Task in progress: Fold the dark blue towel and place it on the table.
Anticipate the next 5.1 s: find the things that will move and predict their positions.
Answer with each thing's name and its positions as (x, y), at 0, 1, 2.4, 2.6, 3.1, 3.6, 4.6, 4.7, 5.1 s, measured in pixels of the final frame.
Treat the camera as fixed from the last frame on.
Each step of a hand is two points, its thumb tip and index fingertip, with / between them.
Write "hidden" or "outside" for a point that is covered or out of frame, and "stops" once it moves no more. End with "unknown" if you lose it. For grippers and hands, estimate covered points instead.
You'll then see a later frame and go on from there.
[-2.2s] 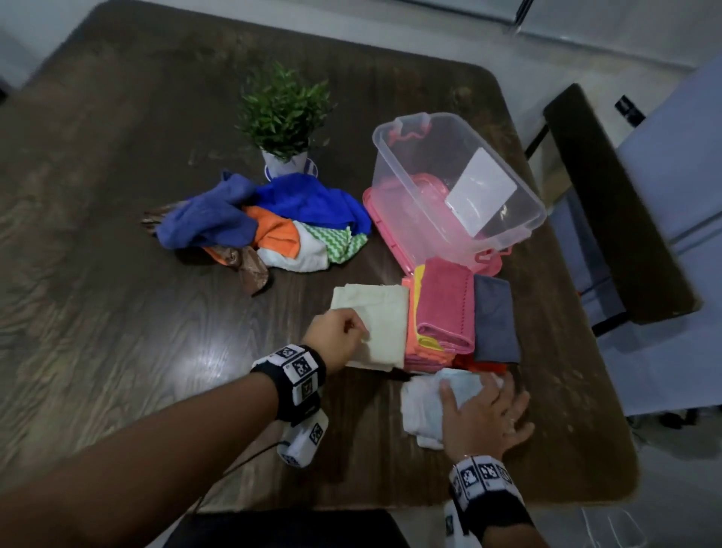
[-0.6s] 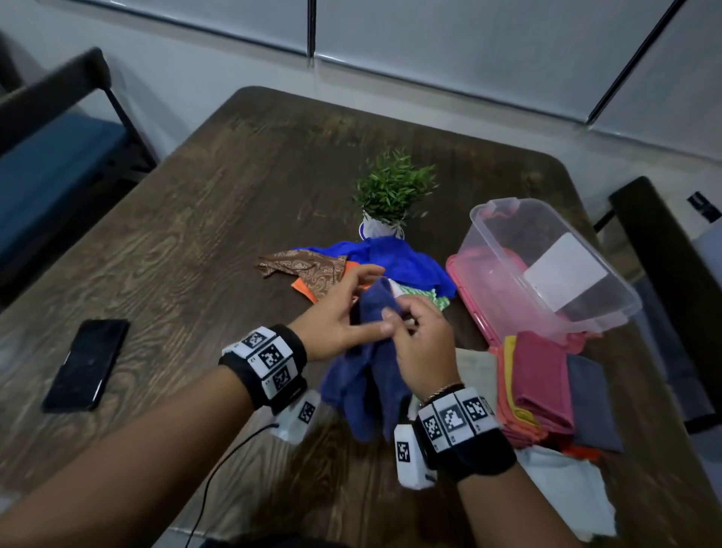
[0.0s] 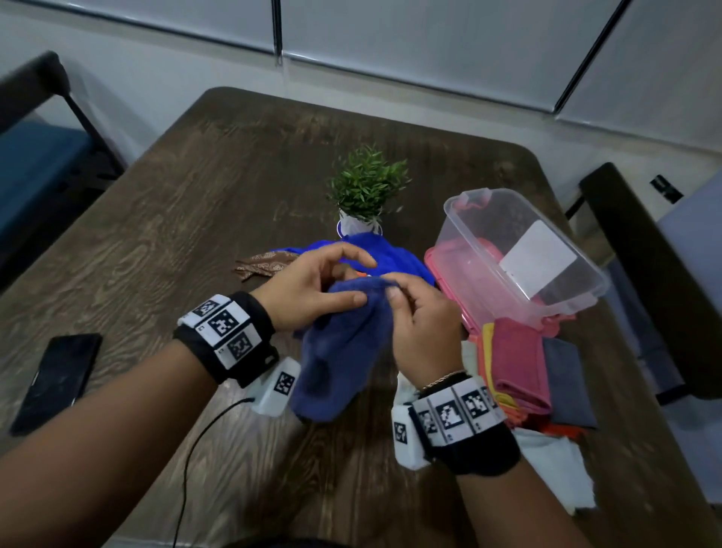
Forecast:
dark blue towel: (342, 345) (329, 315) (308, 387) (311, 389) (295, 399) (296, 400) (300, 389) (305, 394) (335, 404)
left hand: (364, 296)/(368, 276) (252, 254)/(261, 254) (266, 355)/(270, 337) (267, 372)/(278, 342) (296, 360)/(302, 385) (287, 387)/(286, 386) (312, 373)/(302, 371) (306, 373)/(301, 366) (316, 406)/(318, 392)
right hand: (394, 287)/(382, 279) (455, 295)/(448, 286) (379, 411)/(393, 424) (371, 416)/(381, 418) (340, 392)/(344, 371) (350, 406)/(356, 413) (304, 411)/(310, 402) (313, 419)/(333, 393) (357, 422)/(359, 404)

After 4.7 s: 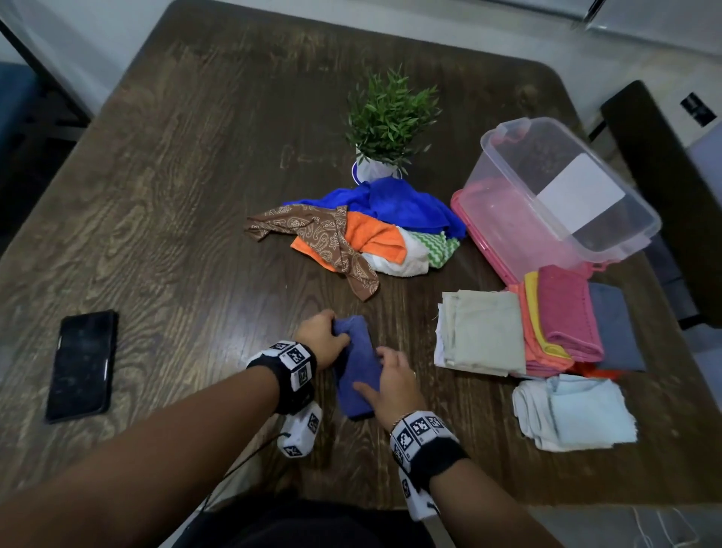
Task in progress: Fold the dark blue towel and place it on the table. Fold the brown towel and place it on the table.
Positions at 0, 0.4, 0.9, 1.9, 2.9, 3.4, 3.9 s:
dark blue towel: (358, 364) (402, 376) (637, 414) (632, 396) (639, 419) stops
brown paisley towel: (327, 237) (327, 237) (327, 237) (327, 237) (392, 252) (405, 277) (417, 249)
left hand: (342, 336)/(335, 328) (360, 369)/(361, 355) (551, 404)/(535, 393) (423, 293)/(428, 293) (405, 247)/(411, 238) (392, 198)/(396, 202) (335, 155)/(346, 157)
right hand: (356, 381)/(372, 353) (406, 383)/(406, 366) (627, 400)/(646, 387) (613, 381)/(640, 385) (405, 277)/(436, 216) (532, 173)/(526, 174) (565, 146)/(557, 174)

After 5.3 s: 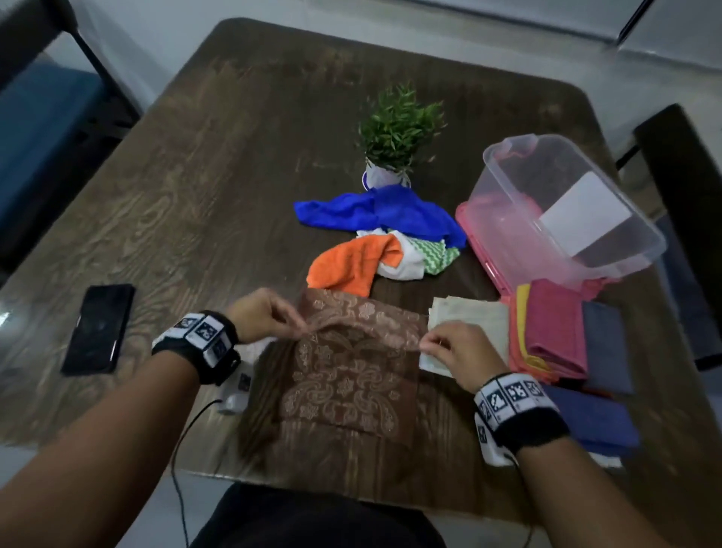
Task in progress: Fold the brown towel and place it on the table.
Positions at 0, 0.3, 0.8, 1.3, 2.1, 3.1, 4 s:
brown paisley towel: (355, 364) (359, 372) (350, 374) (341, 340) (346, 363) (351, 366) (314, 345)
left hand: (300, 336)/(305, 332) (282, 405)/(294, 404) (307, 321)/(315, 305) (288, 299)/(296, 294) (305, 346)/(311, 324) (317, 352)/(332, 347) (308, 351)/(290, 321)
right hand: (420, 347)/(421, 348) (402, 426)/(413, 433) (402, 340)/(387, 307) (394, 327)/(396, 321) (383, 380)/(395, 358) (392, 384)/(402, 382) (322, 357)/(336, 362)

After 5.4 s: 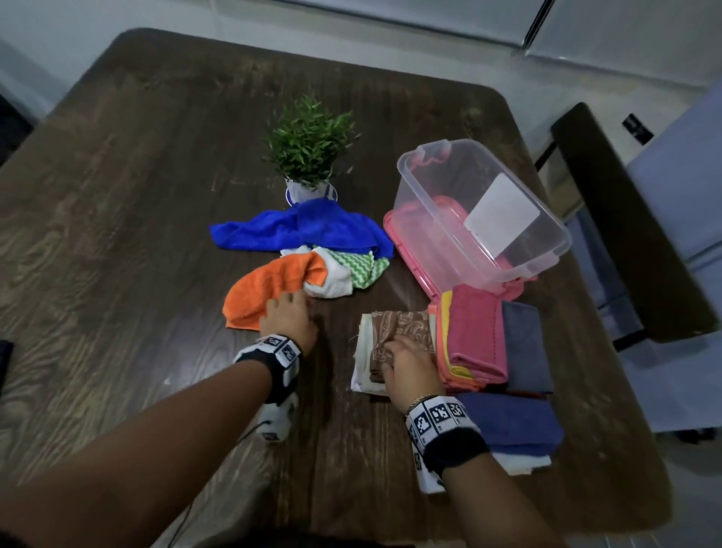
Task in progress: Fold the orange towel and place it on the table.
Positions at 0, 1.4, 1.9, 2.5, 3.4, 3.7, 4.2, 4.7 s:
orange towel: (269, 287) (276, 343) (256, 289) (272, 366) (279, 388) (282, 395) (271, 400) (262, 394)
left hand: (314, 320)/(306, 302) (256, 309)/(255, 306) (181, 210)/(185, 204) (191, 288)/(196, 291) (199, 407)/(210, 409) (203, 424)/(211, 422) (222, 383)/(229, 371) (212, 409)/(203, 386)
right hand: (387, 359)/(385, 339) (330, 321)/(323, 310) (372, 280)/(370, 278) (368, 311)/(368, 301) (351, 396)/(344, 396) (347, 416)/(341, 420) (330, 380)/(315, 354) (316, 406)/(326, 400)

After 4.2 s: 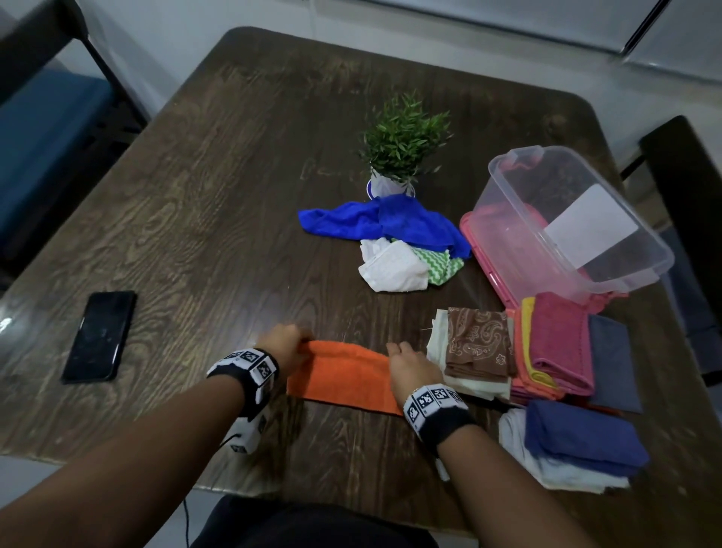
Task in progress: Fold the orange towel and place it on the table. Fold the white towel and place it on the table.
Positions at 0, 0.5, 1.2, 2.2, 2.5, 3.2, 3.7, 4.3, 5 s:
orange towel: (347, 376) (341, 370) (345, 369) (330, 362) (338, 373) (493, 339) (477, 335) (470, 331) (498, 335)
white towel: (394, 267) (394, 267) (394, 267) (394, 267) (394, 267) (394, 267) (394, 264) (420, 282) (404, 294)
left hand: (306, 354)/(310, 345) (296, 376)/(288, 355) (317, 369)/(326, 363) (315, 348)/(308, 347) (323, 367)/(339, 314) (476, 346)/(463, 346) (378, 278)/(366, 252) (408, 273)/(415, 272) (396, 295)/(395, 291)
right hand: (405, 366)/(391, 341) (392, 389)/(399, 385) (384, 380)/(408, 376) (350, 363)/(370, 368) (351, 383)/(353, 366) (505, 327)/(504, 314) (456, 347)/(467, 325) (456, 327)/(457, 304) (466, 347)/(462, 337)

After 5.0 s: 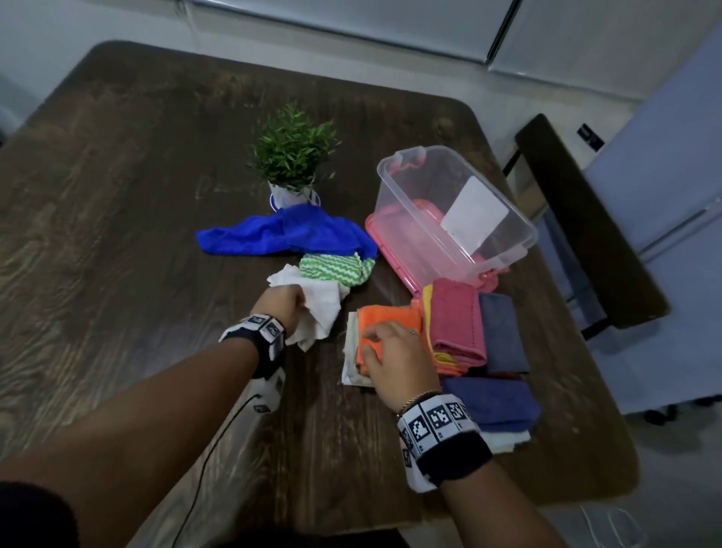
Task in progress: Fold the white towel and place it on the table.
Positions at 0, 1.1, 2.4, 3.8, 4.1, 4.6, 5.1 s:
orange towel: (387, 328) (358, 370) stops
white towel: (314, 303) (293, 247) (257, 308) (322, 249) (301, 230) (275, 246) (264, 317)
left hand: (304, 305)/(303, 302) (150, 185)/(159, 176) (205, 229)/(206, 262) (198, 176)/(196, 153) (186, 169)/(196, 171) (166, 170)/(172, 160) (176, 331)/(186, 330)
right hand: (367, 345)/(364, 335) (314, 195)/(294, 186) (316, 192)/(286, 197) (422, 177)/(418, 177) (392, 186)/(402, 164) (378, 198)/(381, 188) (336, 344)/(337, 343)

